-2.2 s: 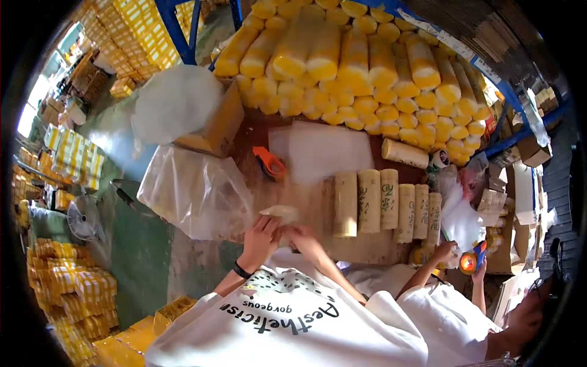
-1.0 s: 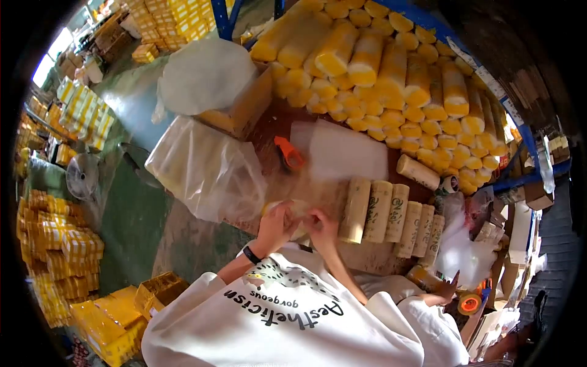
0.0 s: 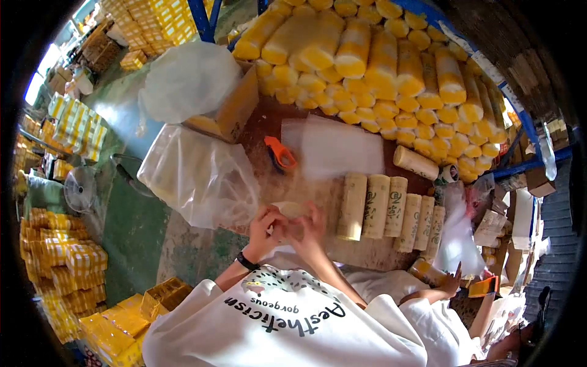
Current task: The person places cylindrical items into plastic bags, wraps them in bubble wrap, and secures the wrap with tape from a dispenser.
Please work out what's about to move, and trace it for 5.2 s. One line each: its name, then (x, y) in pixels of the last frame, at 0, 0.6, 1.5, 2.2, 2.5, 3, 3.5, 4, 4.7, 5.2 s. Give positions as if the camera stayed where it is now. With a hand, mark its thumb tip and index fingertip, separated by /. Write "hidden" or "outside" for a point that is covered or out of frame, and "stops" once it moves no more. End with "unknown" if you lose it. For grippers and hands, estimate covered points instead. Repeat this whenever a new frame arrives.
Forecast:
bubble-wrapped cream cylinder: (288, 215) (305, 211) (276, 202) (279, 200) (279, 200) (279, 200) (279, 200) (289, 203) (281, 195) (269, 205)
orange and blue tape dispenser: (280, 155) (280, 155) (278, 154) (264, 221) (246, 242) (262, 229) (300, 225) (303, 236) (304, 217) (297, 201)
left hand: (277, 225)/(281, 218) (288, 227)/(297, 198) (295, 211)/(299, 196) (181, 193)/(200, 185) (199, 240)/(205, 234) (238, 185)/(239, 184) (298, 160)/(294, 160) (297, 183)/(299, 175) (270, 214)/(281, 186) (271, 216)/(270, 191)
right hand: (287, 228)/(298, 222) (319, 217)/(336, 201) (275, 171)/(282, 159) (273, 223)/(265, 215) (259, 259)/(260, 248) (268, 255)/(275, 243) (298, 240)/(300, 243) (303, 244)/(304, 248) (303, 220)/(307, 227) (293, 202)/(302, 209)

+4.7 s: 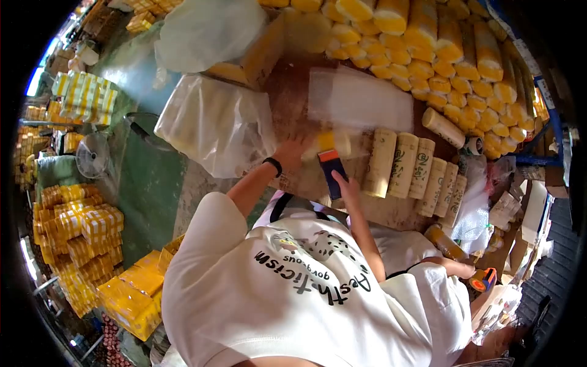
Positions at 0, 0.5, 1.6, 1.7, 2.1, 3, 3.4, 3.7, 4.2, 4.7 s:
bubble-wrapped cream cylinder: (312, 146) (299, 155) (305, 168) (301, 158) (296, 150) (294, 137) (296, 139) (299, 142) (310, 141) (308, 158)
orange and blue tape dispenser: (332, 169) (325, 152) (334, 191) (328, 175) (319, 147) (325, 153) (343, 193) (361, 202) (356, 199) (355, 183)
left hand: (298, 165)/(310, 136) (299, 167)/(298, 141) (298, 179)/(304, 157) (296, 173)/(300, 149) (291, 159)/(293, 134) (292, 154)/(291, 123) (292, 154)/(291, 122) (297, 148)/(293, 122) (316, 150)/(318, 126) (323, 158)/(326, 147)
right hand: (333, 172)/(336, 180) (324, 153)/(331, 161) (333, 190)/(338, 200) (327, 175)/(334, 183) (316, 146)/(325, 158) (317, 159)/(332, 164) (338, 189)/(346, 194) (362, 203)/(359, 207) (358, 204)/(354, 210) (353, 195)/(356, 196)

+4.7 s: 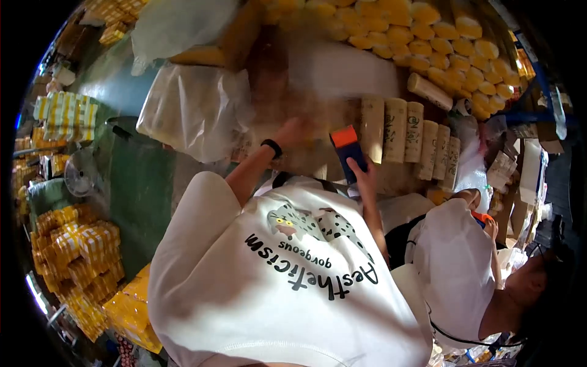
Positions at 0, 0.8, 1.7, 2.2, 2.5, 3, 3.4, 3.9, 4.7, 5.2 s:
bubble-wrapped cream cylinder: (298, 124) (288, 127) (255, 128) (256, 126) (276, 117) (297, 119) (296, 125) (255, 105) (222, 75) (225, 75)
orange and blue tape dispenser: (349, 151) (341, 114) (297, 94) (295, 110) (305, 112) (324, 119) (325, 120) (325, 120) (325, 120) (317, 119)
left hand: (313, 126)/(315, 115) (312, 130)/(305, 108) (268, 144)/(261, 117) (261, 135)/(250, 117) (272, 119)/(273, 103) (284, 123)/(282, 105) (283, 136)/(279, 126) (235, 97)/(239, 96) (199, 56)/(198, 57) (217, 100)/(210, 95)
right hand: (349, 159)/(352, 161) (337, 117)/(355, 107) (287, 93)/(300, 80) (283, 110)/(295, 107) (297, 113)/(306, 110) (308, 119)/(310, 103) (309, 123)/(311, 117) (271, 80)/(272, 80) (238, 59)/(241, 55) (321, 130)/(330, 113)

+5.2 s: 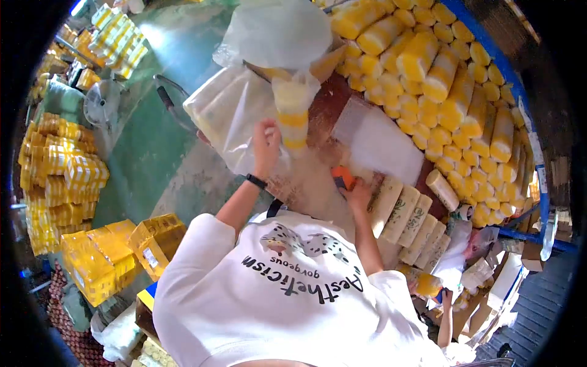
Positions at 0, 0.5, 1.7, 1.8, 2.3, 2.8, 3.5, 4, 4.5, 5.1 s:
bubble-wrapped cream cylinder: (293, 115) (293, 115) (293, 115) (293, 115) (293, 115) (293, 115) (310, 127) (324, 149) (337, 155) (339, 146)
orange and blue tape dispenser: (344, 181) (339, 182) (323, 204) (327, 198) (362, 176) (378, 190) stops
strip of yellow tape: hidden hidden (302, 172) (317, 170) (319, 178) (336, 174) (354, 107) (367, 125) (371, 115) (363, 135)
left hand: (279, 131)/(275, 123) (305, 160)/(309, 155) (283, 157)/(286, 151) (316, 190)/(318, 185) (312, 169)/(312, 153) (317, 163)/(319, 138) (300, 121)/(300, 119) (323, 142)/(325, 135) (328, 160)/(330, 155) (336, 163)/(337, 148)
right hand: (343, 192)/(356, 180) (345, 199)/(347, 188) (324, 215)/(331, 206) (327, 207)/(330, 202) (354, 180)/(365, 175) (347, 178)/(349, 173) (317, 133)/(339, 111) (337, 148)/(358, 131) (348, 141)/(362, 123) (342, 154)/(347, 150)

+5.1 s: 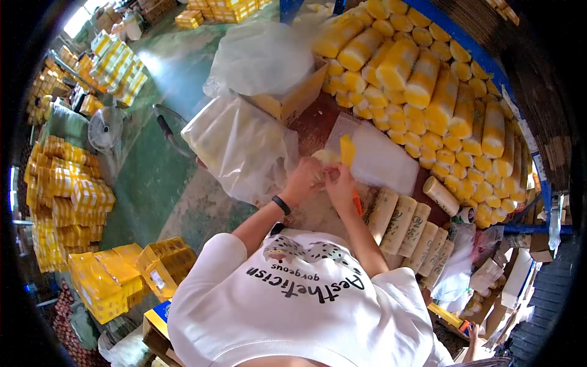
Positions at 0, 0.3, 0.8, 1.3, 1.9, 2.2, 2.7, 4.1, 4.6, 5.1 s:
strip of yellow tape: (347, 150) (333, 158) (371, 149) (339, 166) (357, 177) (367, 165) (339, 168) (337, 164) stops
left hand: (322, 180)/(322, 165) (319, 184)/(326, 169) (325, 182)/(329, 171) (330, 181)/(329, 175) (332, 182)/(335, 171) (332, 182)/(335, 171) (331, 183)/(330, 175) (323, 193)/(335, 190) (325, 192)/(334, 186) (317, 192)/(319, 177)
right hand: (328, 171)/(332, 167) (326, 183)/(330, 171) (368, 175)/(365, 163) (360, 183)/(346, 176) (358, 187)/(360, 176) (358, 185)/(360, 171) (345, 182)/(348, 171) (345, 148)/(347, 152) (348, 146)/(353, 138) (358, 161)/(352, 159)

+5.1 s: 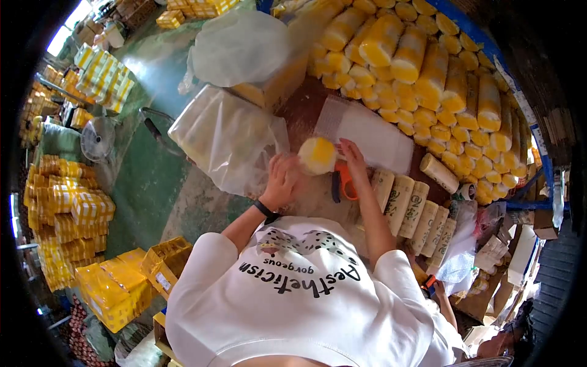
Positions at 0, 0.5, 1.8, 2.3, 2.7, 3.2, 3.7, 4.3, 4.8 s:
orange and blue tape dispenser: (343, 182) (342, 177) (316, 211) (327, 212) (302, 212) (282, 212) (284, 223) (262, 261) (215, 278)
left hand: (305, 179)/(306, 162) (311, 182)/(320, 170) (323, 178)/(322, 184) (304, 187)/(308, 192) (268, 190)/(276, 193) (258, 183)/(264, 195) (256, 202)/(259, 206) (243, 256)/(241, 249) (210, 264)/(209, 263)
right hand: (347, 142)/(341, 141) (335, 190)/(346, 183) (309, 230)/(328, 223) (322, 228)/(339, 219) (309, 232)/(324, 213) (295, 234)/(304, 212) (301, 239)/(305, 218) (288, 258)/(283, 247) (246, 271)/(237, 256)

